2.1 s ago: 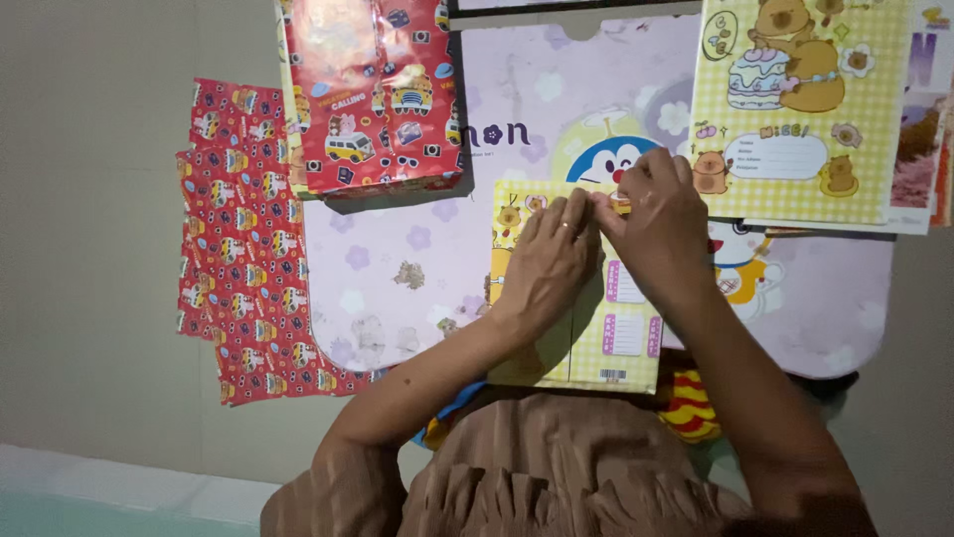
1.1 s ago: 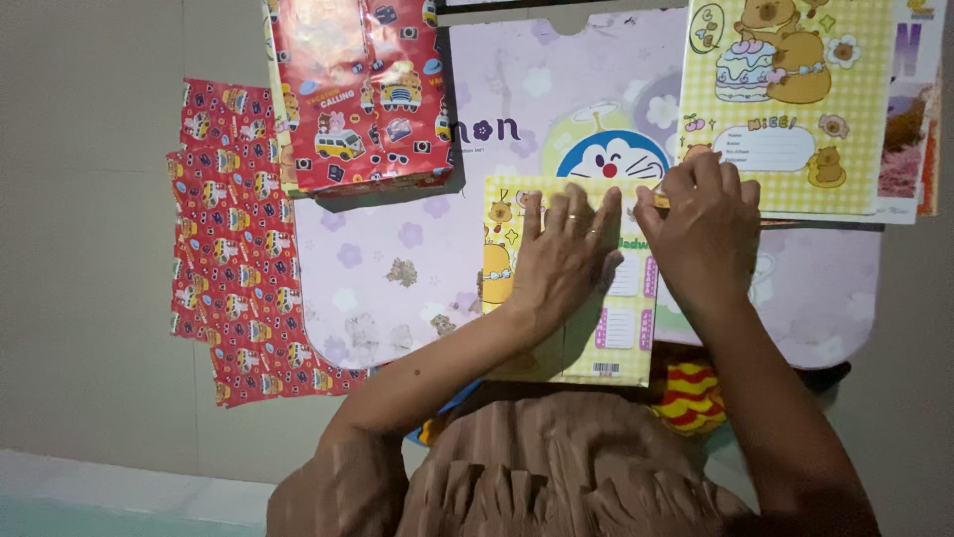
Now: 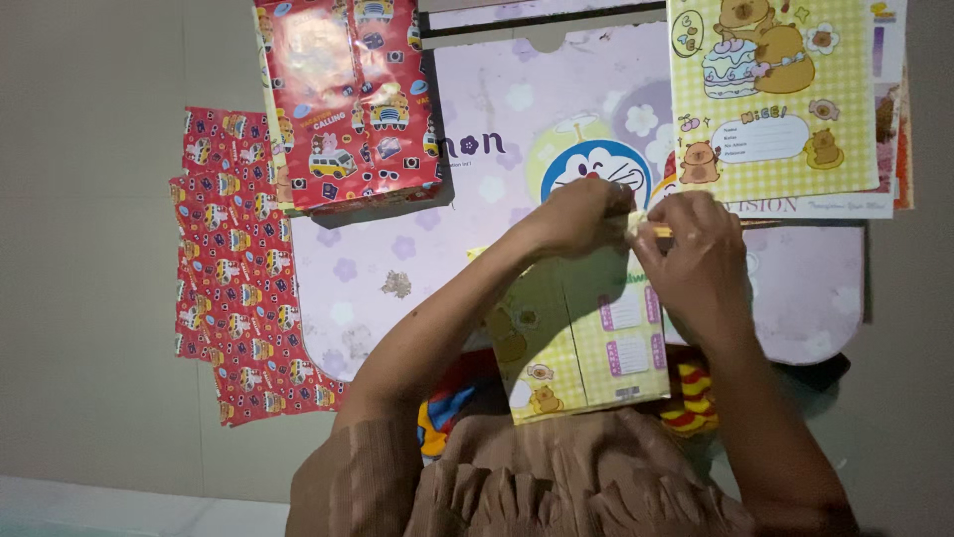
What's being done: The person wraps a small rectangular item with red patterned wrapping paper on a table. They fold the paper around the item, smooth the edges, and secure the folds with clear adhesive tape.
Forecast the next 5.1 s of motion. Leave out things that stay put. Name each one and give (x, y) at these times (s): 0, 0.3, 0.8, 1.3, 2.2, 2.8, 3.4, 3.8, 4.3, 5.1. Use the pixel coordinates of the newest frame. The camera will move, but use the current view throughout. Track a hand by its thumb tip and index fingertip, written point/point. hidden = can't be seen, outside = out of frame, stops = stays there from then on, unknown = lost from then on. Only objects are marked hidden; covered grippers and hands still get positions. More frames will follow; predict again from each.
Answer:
book wrapped in yellow gingham paper: (578, 321) (574, 318) (576, 331) (573, 335) (603, 322) (583, 287) (627, 150) (642, 127) (612, 212) (612, 132)
small roll of clear tape: (663, 231) (689, 238) (693, 260) (690, 272) (689, 270) (707, 267) stops
left hand: (629, 224)/(624, 218) (642, 242)/(636, 225) (660, 265)/(659, 236) (654, 280)/(644, 257) (663, 292)/(666, 263) (494, 142)/(516, 138) (534, 167)/(542, 142) (524, 170)/(525, 149) (528, 198)/(518, 216) (493, 142)/(487, 106)
right hand: (639, 232)/(656, 217) (661, 240)/(664, 222) (664, 262)/(673, 247) (666, 266)/(671, 270) (684, 264)/(682, 226) (632, 269)/(609, 247) (691, 202)/(693, 177) (713, 192)/(731, 159) (683, 210)/(707, 214) (681, 173)/(699, 134)

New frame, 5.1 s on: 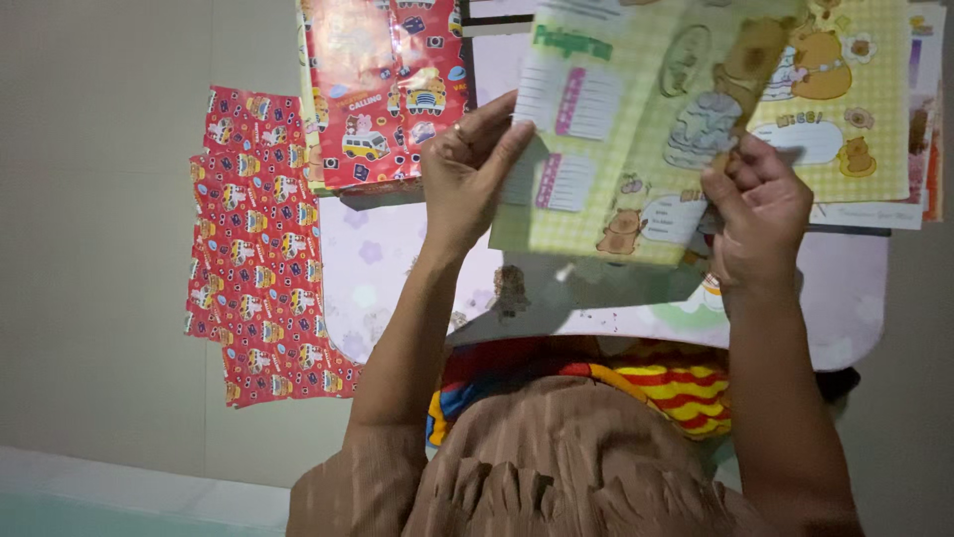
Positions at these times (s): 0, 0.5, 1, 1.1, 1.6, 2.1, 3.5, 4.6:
book wrapped in yellow gingham paper: (641, 127) (513, 87) (402, 65) (403, 71) (427, 68) (469, 61) (496, 64) (508, 56)
red patterned wrapping paper sheet: (268, 280) (268, 280) (268, 280) (268, 280) (268, 280) (268, 280) (268, 280) (273, 253)
book wrapped in red patterned paper: (388, 87) (388, 87) hidden hidden hidden (362, 95) (396, 88) (406, 84)
left hand: (521, 132)/(516, 96) (426, 120)/(401, 79) (327, 91)/(308, 71) (329, 98)/(311, 80) (327, 105)/(307, 86) (332, 115)/(320, 101) (348, 96)/(328, 69) (285, 235)/(280, 236)
right hand: (708, 171)/(728, 133) (596, 106)/(604, 65) (476, 76)/(475, 35) (476, 78)/(478, 42) (487, 83)/(491, 49) (532, 80)/(542, 44) (557, 77)/(565, 39) (438, 144)/(448, 95)

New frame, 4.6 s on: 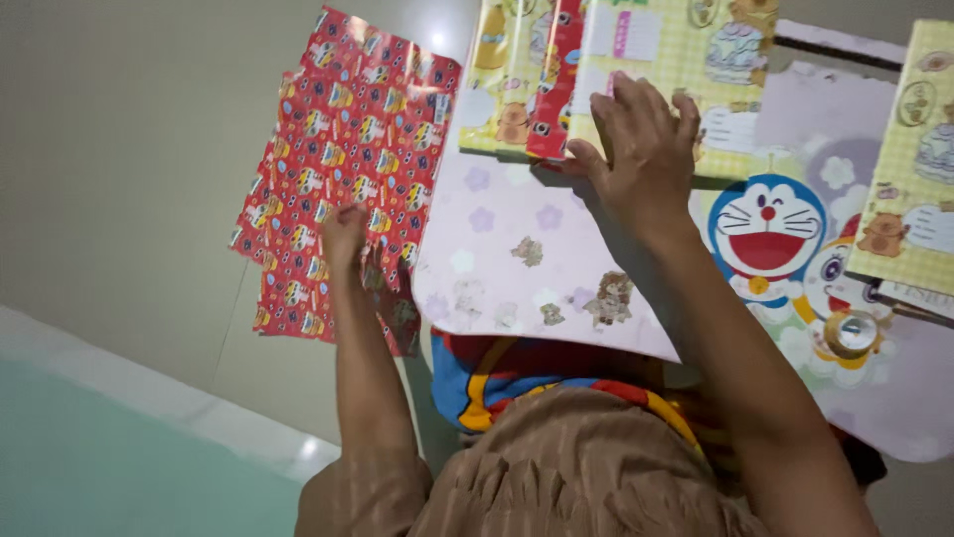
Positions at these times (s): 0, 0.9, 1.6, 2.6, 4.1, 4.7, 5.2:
book wrapped in yellow gingham paper: (674, 72) (666, 96) stops
red patterned wrapping paper sheet: (350, 209) (355, 212) (372, 88) (593, 152) (675, 293) outside (739, 297)
left hand: (368, 194)/(359, 194) (418, 271)/(385, 244) (365, 81)/(357, 60) (557, 142)/(523, 90) (350, 31)/(379, 4) (611, 114)/(562, 21) (554, 255)/(576, 254)
right hand: (573, 144)/(599, 97) (570, 148)/(593, 101) (553, 158)/(584, 105) (726, 147)/(708, 149) (859, 148)/(902, 104) outside (829, 315)/(829, 293)

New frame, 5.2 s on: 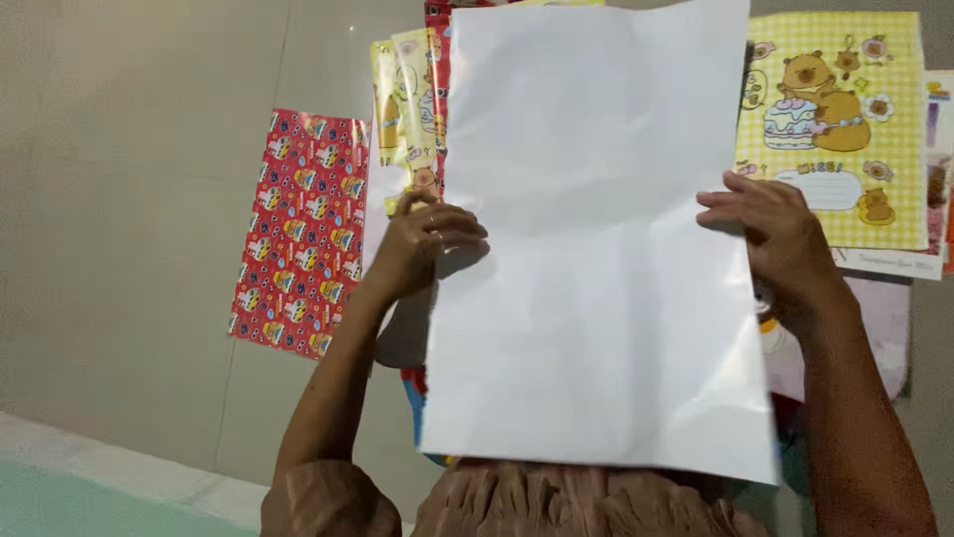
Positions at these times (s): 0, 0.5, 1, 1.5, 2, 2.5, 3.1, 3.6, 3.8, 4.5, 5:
red patterned wrapping paper sheet: (596, 239) (600, 191) (586, 165) (488, 126) (402, 149) (453, 162) (567, 157) (577, 177) (568, 179) (556, 152) (562, 169)
left hand: (465, 246)/(480, 240) (456, 175)/(440, 140) (441, 166)/(436, 142) (429, 159)/(420, 137) (387, 152)/(375, 134) (403, 191)/(392, 178) (448, 201)/(453, 197) (443, 227)/(453, 228) (439, 237)/(449, 236) (427, 233)/(428, 245) (424, 248)/(418, 255)
right hand: (709, 250)/(704, 231) (705, 238)/(701, 209) (677, 204)/(679, 193) (588, 162)/(585, 157) (505, 182)/(506, 177) (547, 178)/(548, 167) (666, 207)/(671, 196) (688, 238)/(685, 226) (691, 236)/(681, 233) (659, 228)/(700, 185) (653, 266)/(677, 223)

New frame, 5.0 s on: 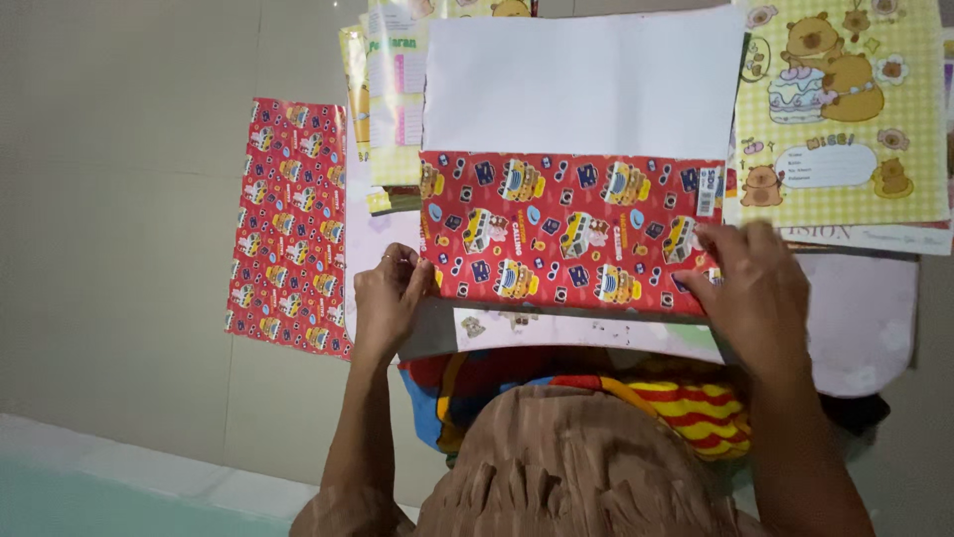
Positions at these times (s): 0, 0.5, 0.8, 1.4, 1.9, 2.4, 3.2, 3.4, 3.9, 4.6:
red patterned wrapping paper sheet: (574, 172) (573, 166) (572, 172) (571, 171) (551, 143) (523, 119) (534, 128) (529, 120) (533, 125) (533, 182)
Japan pagoda notebook: (879, 236) (879, 236) (879, 236) (879, 236) (879, 236) (879, 236) outside outside (942, 268) (733, 157)
yellow capybara book cover: (838, 101) (838, 101) (838, 101) (838, 101) (838, 101) (838, 101) (838, 101) (838, 101) (880, 136) (880, 122)
left hand: (425, 259)/(418, 265) (425, 255)/(415, 260) (420, 261)/(408, 264) (482, 213)/(409, 154) (423, 192)/(395, 160) (403, 180)/(397, 165) (396, 194)/(398, 190) (393, 178)/(392, 169) (417, 221)/(426, 221) (450, 323)/(484, 303)
right hand: (672, 277)/(700, 231) (612, 276)/(618, 215) (604, 292)/(613, 231) (607, 285)/(626, 221) (786, 185)/(838, 143) (934, 180)/(939, 176) (951, 234)/(945, 234) (946, 243)/outside (945, 264)/outside (836, 259)/(851, 256)

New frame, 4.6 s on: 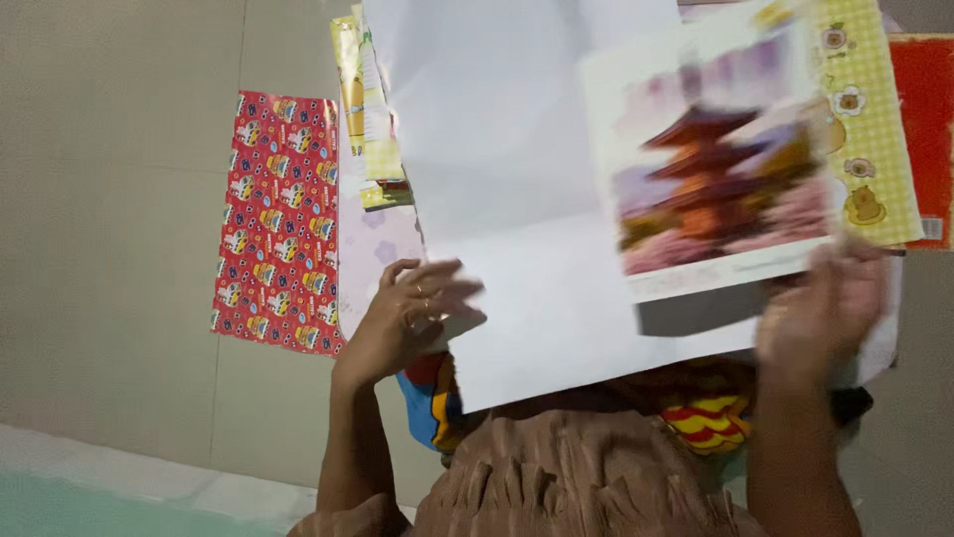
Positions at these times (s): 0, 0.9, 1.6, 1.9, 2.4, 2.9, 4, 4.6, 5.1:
red patterned wrapping paper sheet: (522, 186) (596, 136) (599, 172) (584, 177) (547, 160) (552, 165) (544, 160) (540, 163) (534, 169)
Japan pagoda notebook: (708, 157) (640, 196) (686, 211) (681, 150) (838, 123) (828, 130) stops
left hand: (444, 327)/(477, 307) (596, 221)/(573, 151) (665, 221)/(635, 213) (607, 229)/(605, 160) (399, 220)/(372, 173) (409, 281)/(439, 260) (399, 245)/(401, 246) (407, 248)/(403, 264) (392, 255)/(386, 268)
right hand: (819, 255)/(834, 251) (684, 275)/(697, 242) (682, 273)/(695, 241) (764, 245)/(774, 211) (927, 216)/(935, 190) (709, 348)/(710, 280) (696, 261)/(687, 248) (682, 257)/(708, 228) (680, 299)/(688, 267)

